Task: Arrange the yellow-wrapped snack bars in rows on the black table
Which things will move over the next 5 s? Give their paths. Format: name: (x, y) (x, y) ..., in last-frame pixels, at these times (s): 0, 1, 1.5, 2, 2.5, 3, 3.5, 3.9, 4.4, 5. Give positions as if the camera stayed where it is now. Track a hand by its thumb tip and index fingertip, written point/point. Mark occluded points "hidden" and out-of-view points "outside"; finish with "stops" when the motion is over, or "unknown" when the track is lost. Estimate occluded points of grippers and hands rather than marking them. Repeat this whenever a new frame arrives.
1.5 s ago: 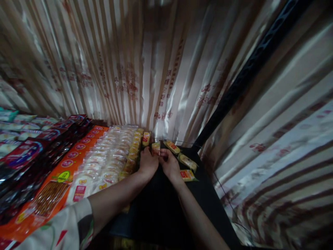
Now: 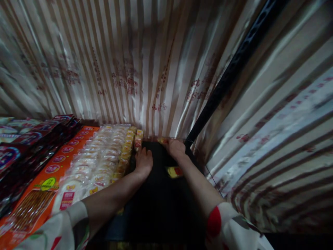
yellow-wrapped snack bar: (164, 142) (137, 145) (137, 146) (137, 146) (137, 146) (137, 146) (137, 146) hidden hidden hidden
yellow-wrapped snack bar: (180, 157) (180, 157) (174, 156) (169, 148) (146, 151) (136, 152) (134, 151) (135, 154) (135, 154) hidden
yellow-wrapped snack bar: (175, 172) (175, 172) (175, 172) (175, 172) (175, 172) (175, 172) (175, 172) (174, 173) (159, 175) (136, 160)
right hand: (164, 143)/(167, 143) (142, 148)/(141, 147) (171, 154)/(169, 149) (172, 152)/(170, 149) (149, 153)/(149, 154) (140, 154)/(139, 151) (144, 157)/(140, 150) (179, 168)/(178, 161) (164, 170)/(163, 163) (139, 155)/(133, 152)

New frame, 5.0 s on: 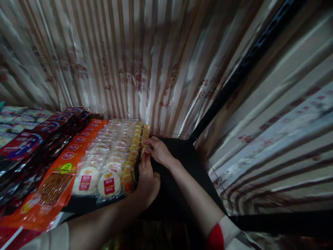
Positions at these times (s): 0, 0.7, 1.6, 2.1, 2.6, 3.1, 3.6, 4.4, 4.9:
yellow-wrapped snack bar: hidden hidden hidden hidden hidden outside outside (148, 166) (143, 158)
right hand: (147, 148)/(142, 144) (147, 152)/(146, 147) (140, 247)/(132, 239) (141, 225)/(137, 223) (139, 227)/(135, 224) outside outside (151, 169)/(151, 163) (146, 161)/(146, 154)

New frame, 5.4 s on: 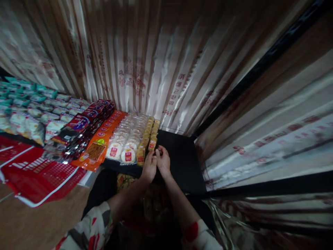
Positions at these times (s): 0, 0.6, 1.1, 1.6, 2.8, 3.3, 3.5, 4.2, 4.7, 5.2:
yellow-wrapped snack bar: hidden hidden hidden hidden (150, 188) (152, 184) (154, 169) (152, 150) stops
right hand: (157, 150)/(158, 147) (139, 197)/(134, 188) (129, 176)/(126, 177) unknown

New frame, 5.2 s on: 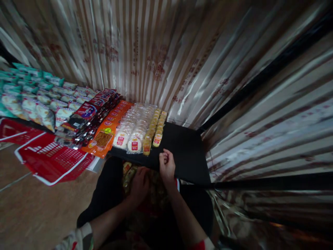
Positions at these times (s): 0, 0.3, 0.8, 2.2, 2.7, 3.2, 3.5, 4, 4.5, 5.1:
yellow-wrapped snack bar: hidden hidden hidden (158, 172) (160, 148) (158, 145) (158, 142) (156, 141) (156, 145) (156, 145)
left hand: (146, 175)/(151, 169) (131, 188)/(133, 177) (139, 189)/(141, 178) (159, 168)/(158, 159) (154, 162)/(158, 156) (155, 162)/(159, 153) (155, 161)/(159, 151) (155, 161)/(158, 151) (153, 182)/(158, 180) (153, 197)/(155, 190)
right hand: (162, 155)/(163, 151) (143, 184)/(145, 177) (148, 181)/(148, 177) (161, 174)/(157, 171) (162, 150)/(161, 147) (160, 147)/(162, 142) (160, 146)/(161, 141) (158, 146)/(160, 140) (166, 162)/(163, 159) (153, 194)/(148, 193)

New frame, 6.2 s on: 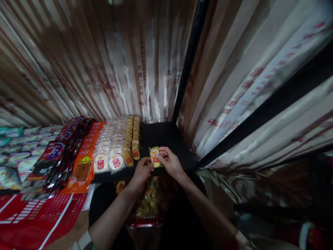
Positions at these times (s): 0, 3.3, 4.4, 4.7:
yellow-wrapped snack bar: (155, 157) (143, 122) stops
left hand: (155, 163)/(154, 161) (155, 161)/(156, 155) (121, 186)/(125, 181) (125, 186)/(130, 181)

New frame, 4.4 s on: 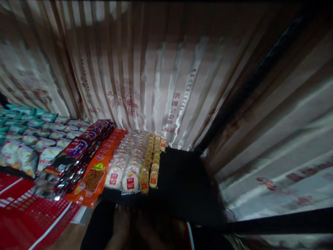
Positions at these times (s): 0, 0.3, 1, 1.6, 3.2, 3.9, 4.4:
yellow-wrapped snack bar: hidden hidden hidden (165, 206) (163, 148) stops
left hand: (124, 214)/(129, 208) (127, 217)/(134, 210) (133, 244)/(136, 219) (163, 213)/(161, 192) unknown

